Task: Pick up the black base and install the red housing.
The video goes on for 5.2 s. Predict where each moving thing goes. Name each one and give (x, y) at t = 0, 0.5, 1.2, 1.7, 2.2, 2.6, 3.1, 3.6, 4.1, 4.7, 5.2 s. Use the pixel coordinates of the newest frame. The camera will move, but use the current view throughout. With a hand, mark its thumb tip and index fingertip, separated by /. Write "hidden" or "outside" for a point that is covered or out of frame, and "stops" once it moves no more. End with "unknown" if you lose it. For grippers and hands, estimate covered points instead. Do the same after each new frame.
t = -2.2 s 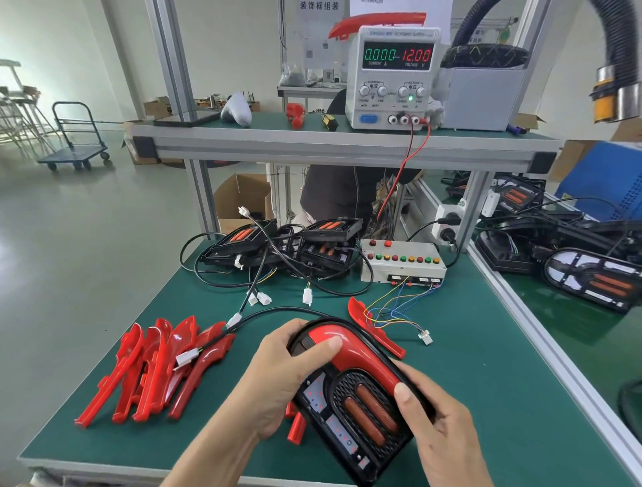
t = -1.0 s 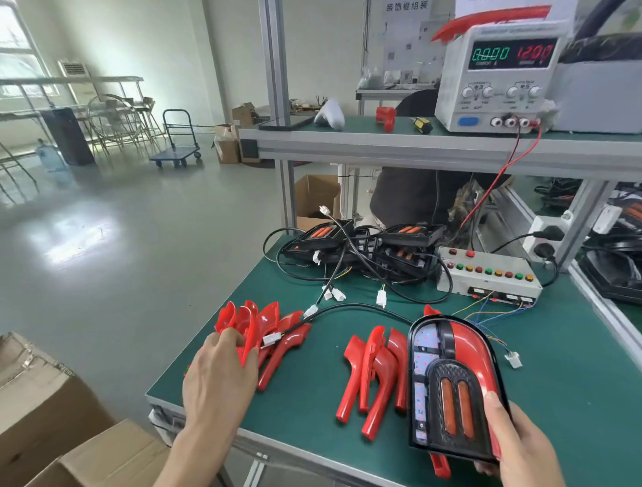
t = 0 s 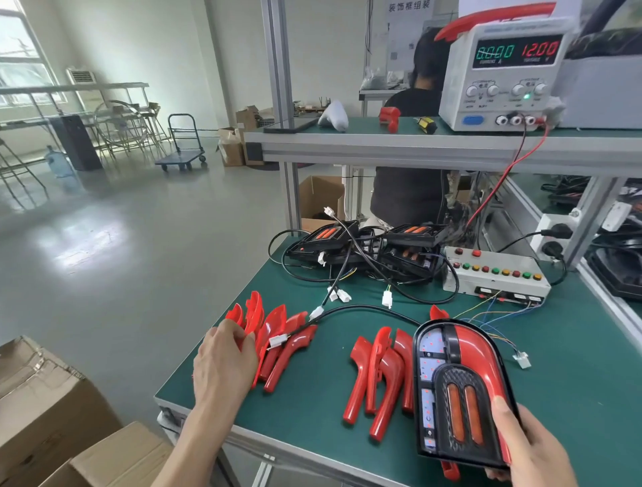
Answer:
black tail light base with amber strips: (464, 396) (461, 392) (456, 396) (454, 393) (449, 401) (454, 404) (447, 406) (459, 392) stops
curved red housing piece: (253, 319) (426, 356) (429, 366) (428, 365) (424, 388) (427, 391) (419, 397) (433, 393) (435, 392) (430, 388) (432, 394)
left hand: (246, 335)/(243, 343) (410, 374)/(411, 371) (440, 398)/(426, 388) (440, 395)/(418, 389) (425, 347)/(407, 331) (435, 354)/(427, 335) (434, 375)/(418, 341) (446, 365)/(415, 331) (442, 356)/(416, 330) (425, 340)/(426, 341) (440, 371)/(425, 339)
right hand: (487, 397)/(471, 405) (491, 399)/(475, 403) (486, 412)/(468, 401) (484, 410)/(467, 397) (481, 409)/(460, 395) (484, 408)/(462, 398) (478, 404)/(468, 395) (441, 446)/(480, 398) (440, 441)/(454, 405) (427, 453)/(450, 398) (430, 456)/(447, 401)

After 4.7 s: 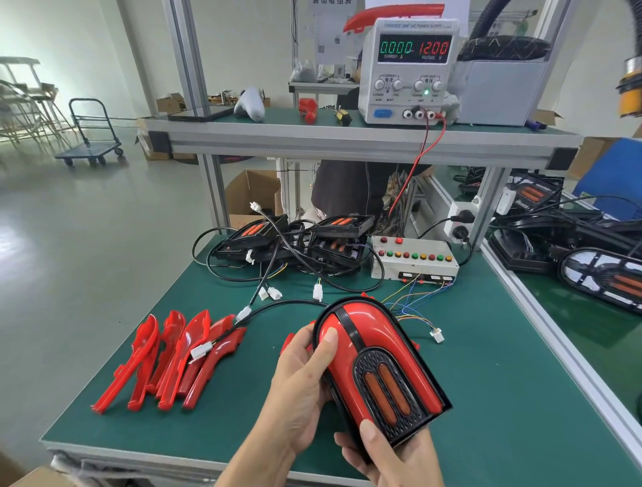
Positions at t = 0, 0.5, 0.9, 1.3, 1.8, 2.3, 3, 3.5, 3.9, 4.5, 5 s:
black tail light base with amber strips: (379, 376) (380, 377) (379, 374) (375, 360) (373, 358) (378, 364) (379, 369) (382, 370) (373, 373) stops
curved red housing piece: (346, 380) (347, 385) (345, 382) (344, 368) (341, 366) (343, 373) (346, 378) (348, 380) (336, 381) stops
left hand: (343, 332)/(348, 331) (357, 360)/(346, 329) (350, 354)/(346, 330) (337, 329)/(346, 332) (326, 323)/(339, 323) (337, 338)/(345, 329) (337, 342)/(344, 332) (339, 340)/(347, 329) (332, 326)/(346, 330) stops
right hand: (348, 443)/(371, 384) (348, 447)/(369, 387) (342, 433)/(372, 387) (354, 416)/(377, 379) (353, 424)/(378, 379) (346, 437)/(378, 381) (354, 449)/(379, 385) stops

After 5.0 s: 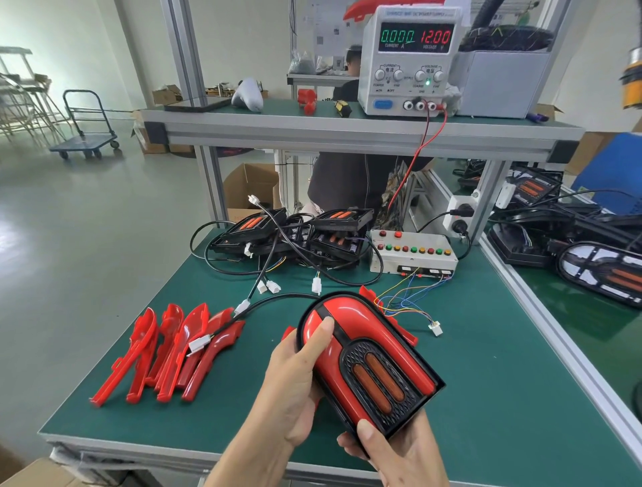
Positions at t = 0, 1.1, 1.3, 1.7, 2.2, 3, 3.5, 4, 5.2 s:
black tail light base with amber strips: (369, 367) (376, 366) (376, 346) (362, 332) (376, 331) (406, 338) (409, 339) (412, 335) (411, 344)
curved red housing piece: (334, 374) (341, 375) (350, 366) (338, 356) (354, 355) (401, 366) (402, 368) (402, 366) (413, 373)
left hand: (335, 320)/(340, 328) (325, 319)/(344, 327) (320, 317)/(339, 322) (299, 316)/(320, 314) (327, 317)/(336, 308) (383, 353)/(371, 326) (388, 350)/(376, 327) (367, 344)/(379, 328) (379, 359)/(379, 337)
right hand: (351, 442)/(372, 379) (359, 438)/(383, 372) (381, 408)/(397, 361) (386, 381)/(401, 332) (420, 363)/(408, 337) (398, 372)/(385, 359) (402, 369)/(385, 356) (403, 371)/(384, 349) (378, 371)/(368, 352)

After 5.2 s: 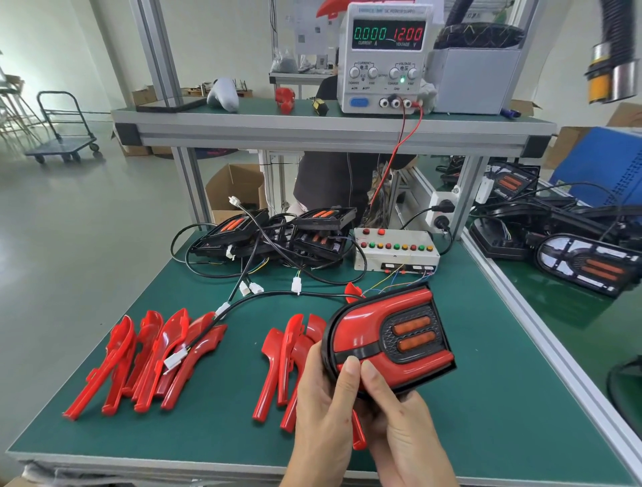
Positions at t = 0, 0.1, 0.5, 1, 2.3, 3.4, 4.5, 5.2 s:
black tail light base with amber strips: (389, 341) (390, 343) (385, 340) (384, 366) (394, 363) (395, 367) (413, 383) (468, 397)
curved red housing piece: (391, 371) (392, 372) (384, 369) (359, 381) (363, 334) (363, 342) (381, 364) (451, 364)
left hand: (357, 359)/(358, 336) (359, 358)/(359, 338) (349, 348)/(352, 330) (345, 327)/(349, 323) (378, 328)/(368, 291) (382, 328)/(382, 304) (400, 362)/(394, 318) (222, 344)/(221, 331)
right hand: (356, 371)/(347, 352) (354, 371)/(346, 352) (359, 367)/(333, 366) (351, 358)/(358, 283) (371, 325)/(379, 298) (373, 322)/(381, 302) (405, 323)/(401, 312) unknown

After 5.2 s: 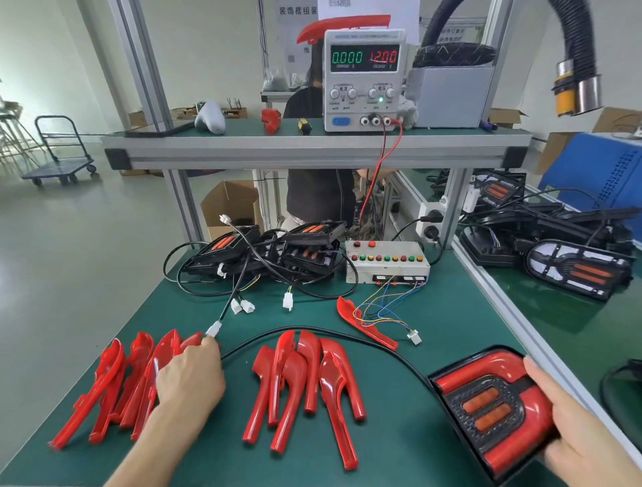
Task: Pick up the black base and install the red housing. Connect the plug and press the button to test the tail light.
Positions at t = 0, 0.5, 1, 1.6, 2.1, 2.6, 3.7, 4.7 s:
black tail light base with amber strips: (456, 409) (491, 416) (484, 402) (459, 413) stops
curved red housing piece: (438, 376) (481, 374) (470, 372) (437, 385) (439, 377) stops
white plug on black tail light cable: (159, 370) (159, 366) (203, 281) (331, 202) (449, 285) (531, 286) (475, 302) (437, 307)
white connector with colored test wires: (414, 337) (414, 337) (414, 337) (414, 337) (418, 333) (421, 328) (413, 316) (418, 308)
left hand: (211, 364)/(210, 351) (219, 348)/(212, 348) (236, 302)/(230, 295) (345, 253)/(343, 244) (447, 347)/(453, 331) (411, 323)/(407, 342) (400, 304)/(402, 315) (419, 299)/(414, 309)

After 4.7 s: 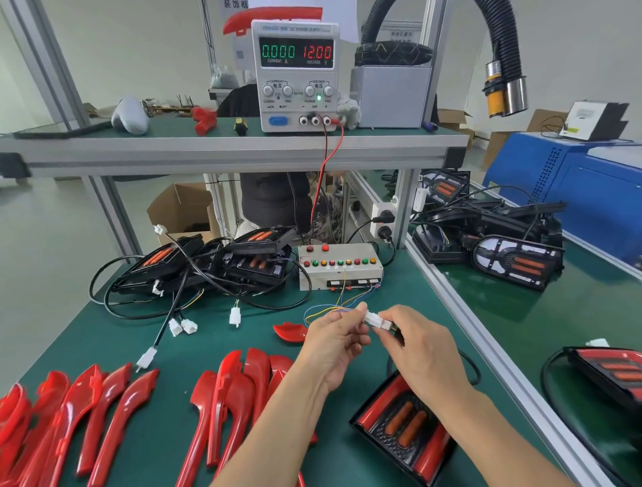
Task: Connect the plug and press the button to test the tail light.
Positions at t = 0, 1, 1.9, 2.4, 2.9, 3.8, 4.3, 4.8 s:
white plug on black tail light cable: (379, 321) (384, 326) (407, 334) (413, 332) (424, 327) (419, 330) stops
white connector with colored test wires: (368, 316) (377, 323) (398, 330) (404, 328) (415, 325) (410, 327) stops
left hand: (368, 308)/(363, 319) (380, 322)/(374, 329) (326, 288)/(324, 262) (325, 290)/(321, 263) stops
right hand: (377, 333)/(384, 323) (385, 332)/(395, 337) (398, 336)/(408, 339) (403, 336)/(410, 338) (419, 335)/(419, 333) (414, 336)/(415, 332) stops

